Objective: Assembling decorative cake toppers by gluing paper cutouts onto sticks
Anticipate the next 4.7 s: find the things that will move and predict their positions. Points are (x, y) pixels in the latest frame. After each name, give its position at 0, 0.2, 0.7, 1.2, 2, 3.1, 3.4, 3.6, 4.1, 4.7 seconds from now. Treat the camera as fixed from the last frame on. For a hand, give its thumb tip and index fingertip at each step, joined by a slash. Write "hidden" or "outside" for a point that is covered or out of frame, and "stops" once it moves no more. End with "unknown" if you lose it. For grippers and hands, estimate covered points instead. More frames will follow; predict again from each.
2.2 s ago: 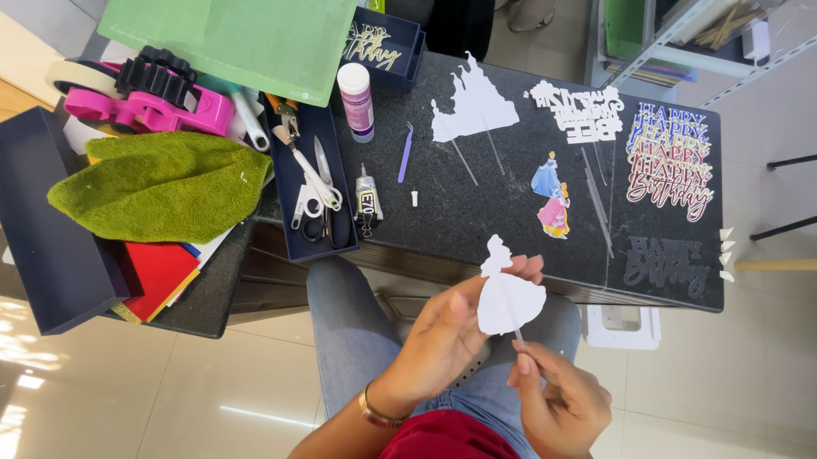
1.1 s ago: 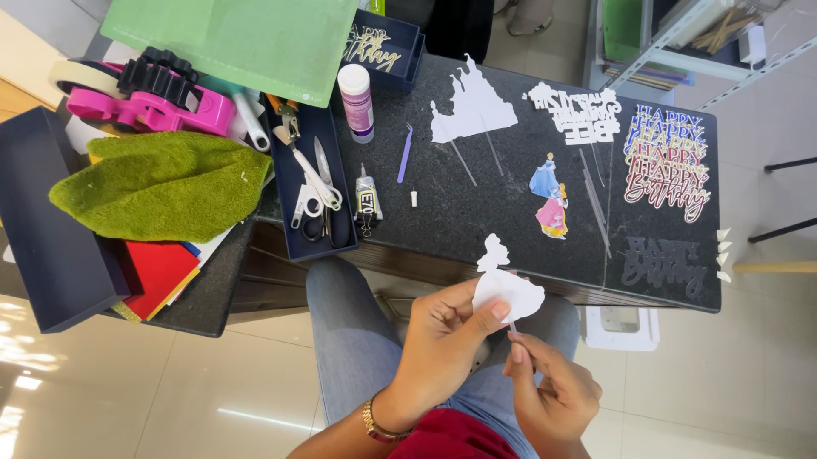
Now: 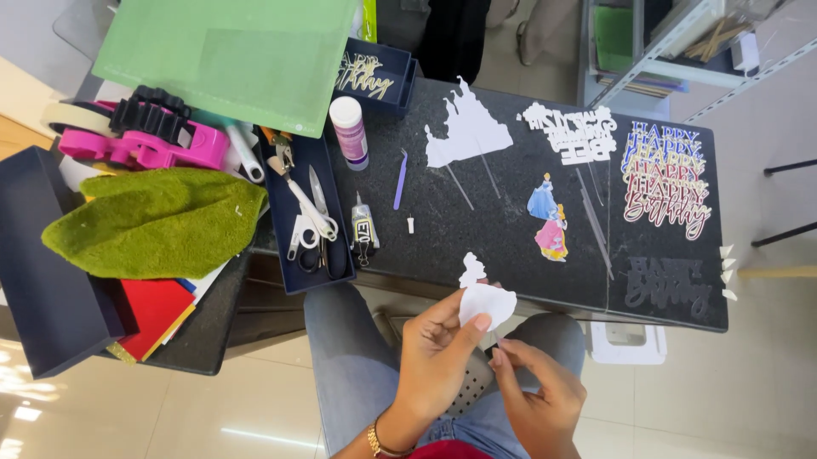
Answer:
yellow princess topper on a stick: (486, 303) (549, 279) (572, 257) (589, 202) (490, 128) stops
left hand: (484, 318)/(481, 282) (449, 311)/(460, 265) (461, 317)/(466, 276) (452, 308)/(455, 274) (455, 249)/(453, 228) (406, 306)/(408, 302) (354, 327)/(342, 312) (338, 306)/(308, 296) (331, 290)/(316, 288) (386, 329)/(390, 319)
right hand: (503, 352)/(505, 342) (539, 333)/(526, 331) (558, 311)/(540, 307) (570, 252)/(557, 248) (508, 146)/(510, 146) (464, 241)/(465, 230) (374, 219)/(387, 207) (357, 209)/(378, 200) (594, 214)/(607, 214) (598, 219)/(596, 218)

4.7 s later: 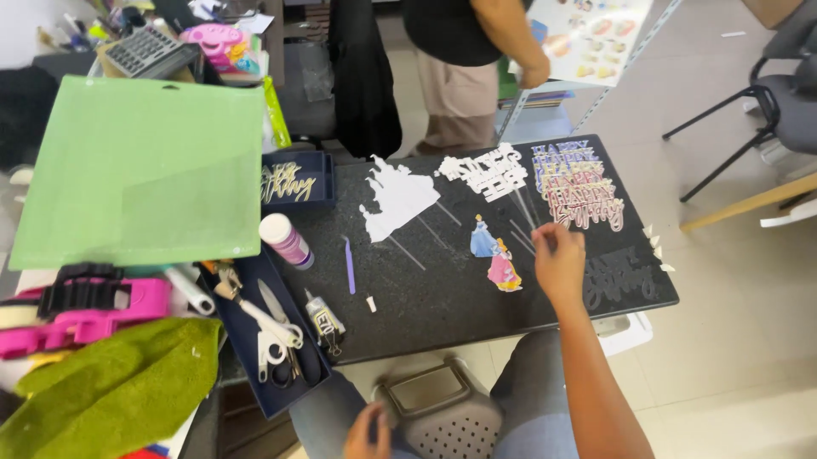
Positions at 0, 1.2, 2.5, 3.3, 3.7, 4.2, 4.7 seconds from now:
silver glue tube with binder clip: (324, 320) (432, 252) (649, 412) (643, 401) (641, 395) (642, 390) (639, 383)
clear plastic stick: (534, 227) (346, 417) outside outside stops
left hand: (381, 410)/(382, 399) (352, 418)/(362, 404) outside outside stops
right hand: (533, 241)/(532, 240) (408, 268)/(412, 255) (629, 410)/(610, 396) (616, 398)/(598, 386) (616, 391)/(606, 386) (617, 383)/(610, 370) (613, 375)/(620, 351)

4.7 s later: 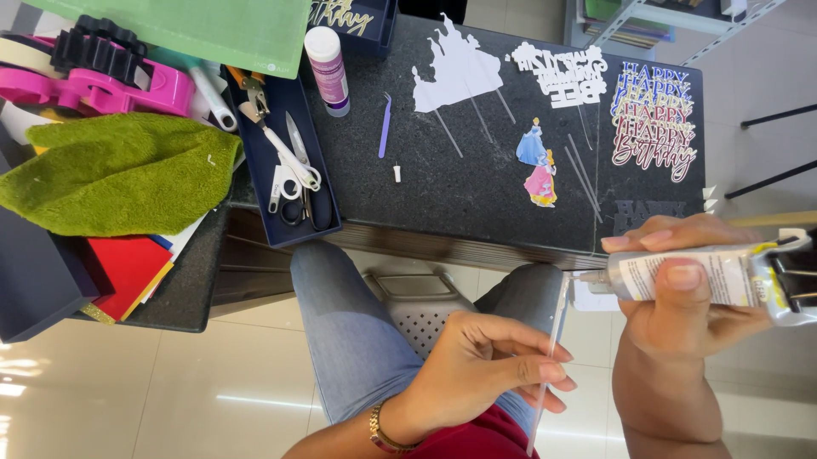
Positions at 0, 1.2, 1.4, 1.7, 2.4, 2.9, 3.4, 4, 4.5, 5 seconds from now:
silver glue tube with binder clip: (696, 277) (665, 321) (658, 301) (438, 179) (363, 180) stops
clear plastic stick: (549, 361) (540, 352) (527, 347) (435, 327) (412, 268) (614, 309) (628, 293) (639, 299) (636, 305) (627, 299)
left hand: (561, 369)/(567, 363) (552, 359)/(559, 354) (537, 354)/(545, 350) (437, 328)/(448, 318) (426, 277)/(427, 267) (545, 157)/(524, 133) (538, 158)/(525, 122) (536, 161)/(527, 139) (537, 160)/(533, 134) (532, 176)/(526, 159)
right hand: (679, 255)/(687, 242) (643, 304)/(627, 298) (630, 273)/(627, 262) (450, 198)/(420, 165) (443, 267)/(420, 269) (621, 312)/(608, 310) (618, 306)/(605, 301) (625, 311)/(612, 306) (626, 313)/(613, 309) (618, 308)/(608, 304)

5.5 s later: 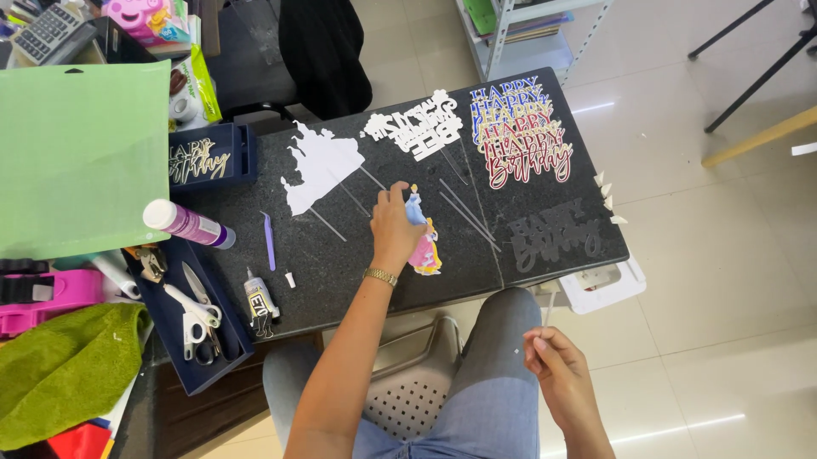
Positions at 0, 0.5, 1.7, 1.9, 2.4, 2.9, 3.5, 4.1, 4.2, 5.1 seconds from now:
clear plastic stick: (545, 329) (525, 292) (413, 309) (405, 341) (359, 421) (347, 423) (343, 423) (342, 422) (342, 422) (355, 388)
blue princess paper cutout: (415, 207) (405, 194) (376, 268) (336, 319) (259, 425) (260, 420) (260, 419) (262, 418) (264, 417) (318, 361)
pink princess paper cutout: (425, 251) (431, 234) (426, 263) stops
left hand: (422, 227)/(409, 188) (418, 201)/(394, 177) (391, 290)/(374, 244) (309, 354)/(344, 271) outside/(279, 371) outside/(282, 366) outside/(277, 364) outside/(277, 368) outside/(278, 367) (262, 396)/(312, 368)
right hand: (538, 340)/(526, 342) (494, 307)/(491, 293) (399, 295)/(396, 295) (385, 378)/(393, 339) (358, 449)/(354, 441) (343, 442)/(346, 428) (338, 442)/(344, 430) (336, 440)/(338, 429) (336, 439)/(339, 430) (356, 405)/(355, 395)

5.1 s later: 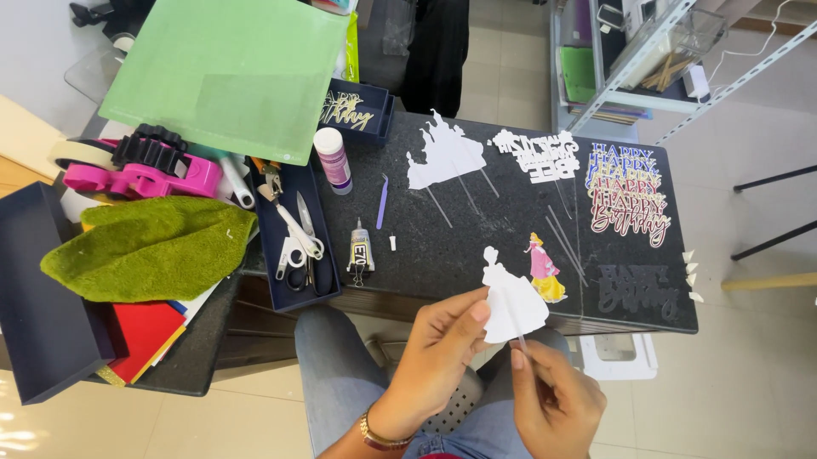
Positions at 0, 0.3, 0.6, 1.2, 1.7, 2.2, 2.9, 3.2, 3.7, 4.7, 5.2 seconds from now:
clear plastic stick: (521, 339) (521, 342) (518, 332) (517, 333) (518, 333) (512, 334) (510, 334) (510, 335) (510, 322) (530, 328) (531, 330)
blue princess paper cutout: (511, 302) (507, 296) (507, 296) (508, 298) (509, 298) (503, 301) (502, 300) (503, 300) (497, 287) (535, 272) (534, 273)
left hand: (488, 308)/(519, 304) (491, 303)/(515, 303) (491, 302)/(514, 295) (494, 305)/(510, 316) (497, 305)/(510, 320) (501, 302)/(512, 306) (510, 311)/(500, 332) (511, 312)/(509, 328) (486, 313)/(487, 260) (518, 289)/(514, 266) (517, 292)/(511, 271)
right hand: (520, 353)/(518, 345) (512, 351)/(524, 335) (519, 340)/(530, 330) (521, 338)/(527, 331) (520, 339)/(526, 333) (516, 339)/(520, 336) (514, 339)/(519, 337) (513, 340)/(519, 338) (515, 332)/(517, 327) (536, 325)/(525, 330) (535, 326)/(526, 329)

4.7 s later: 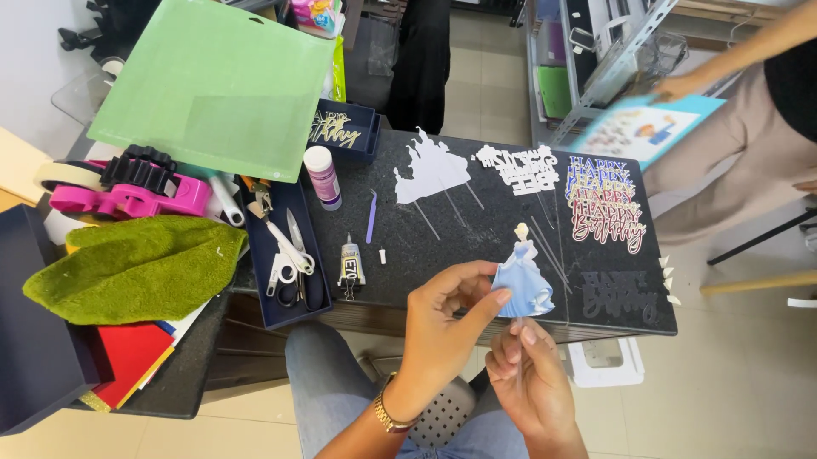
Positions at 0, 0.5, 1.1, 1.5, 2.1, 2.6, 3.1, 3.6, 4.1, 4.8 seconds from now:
clear plastic stick: (518, 334) (519, 336) (531, 332) (513, 336) (510, 334) (513, 335) (506, 332) (502, 328) (469, 291) (439, 193)
blue princess paper cutout: (521, 279) (520, 280) (517, 287) (496, 297) (496, 296) (497, 295) (493, 295) (490, 292) (448, 262) (425, 172)
left hand: (505, 295)/(500, 273) (504, 298)/(498, 278) (496, 303)/(488, 254) (483, 311)/(499, 284) (483, 305)/(500, 306) (490, 305)/(503, 289) (492, 301)/(505, 305) (491, 300)/(498, 311) (450, 272)/(457, 255) (416, 272)/(410, 252)
right hand: (523, 330)/(514, 336) (523, 332)/(515, 335) (525, 337)/(522, 327) (516, 342)/(522, 342) (513, 340)/(518, 341) (516, 340)/(520, 340) (510, 338)/(515, 339) (504, 336)/(511, 335) (476, 301)/(475, 297) (434, 186)/(434, 186)

